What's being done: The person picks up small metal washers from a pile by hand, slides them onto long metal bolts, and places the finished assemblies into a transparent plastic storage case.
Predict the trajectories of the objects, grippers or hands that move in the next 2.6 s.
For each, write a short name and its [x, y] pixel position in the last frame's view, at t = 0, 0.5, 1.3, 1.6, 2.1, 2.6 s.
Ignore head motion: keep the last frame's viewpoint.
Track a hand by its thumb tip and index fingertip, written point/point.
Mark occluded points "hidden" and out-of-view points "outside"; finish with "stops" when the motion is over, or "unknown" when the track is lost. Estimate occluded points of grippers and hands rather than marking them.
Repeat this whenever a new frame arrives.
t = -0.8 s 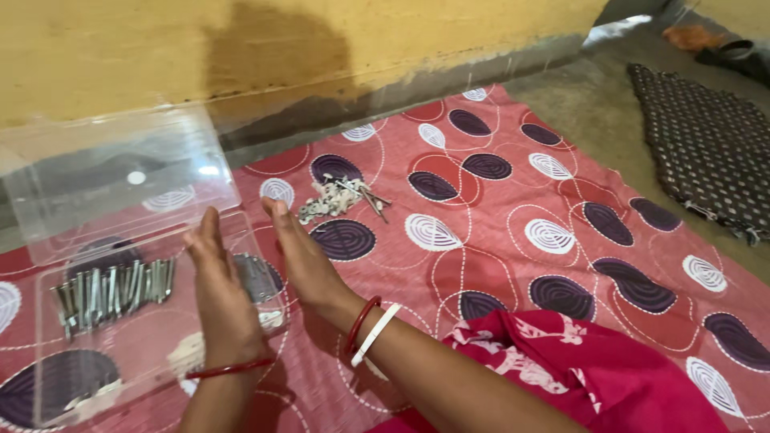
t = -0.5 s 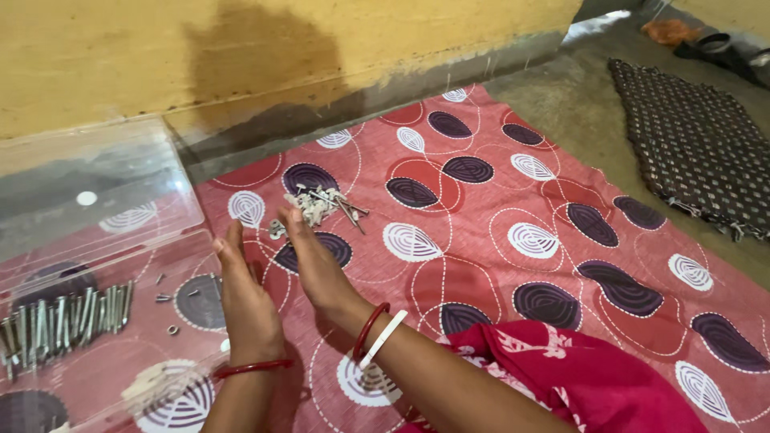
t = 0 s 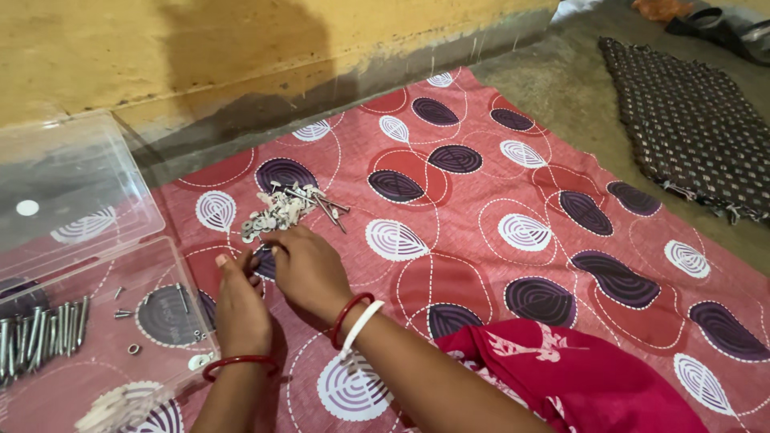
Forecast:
small metal fastener: hidden hidden [236, 257] [182, 269] [114, 298] hidden
left hand: [222, 260]/[252, 251] [249, 257]/[261, 256] [216, 254]/[250, 263] [156, 268]/[199, 250] [55, 321]/[120, 303] [67, 308]/[130, 321]
right hand: [278, 249]/[266, 237] [271, 255]/[269, 252] [236, 256]/[242, 253] [190, 270]/[193, 259] [126, 308]/[127, 303] [124, 280]/[133, 275]

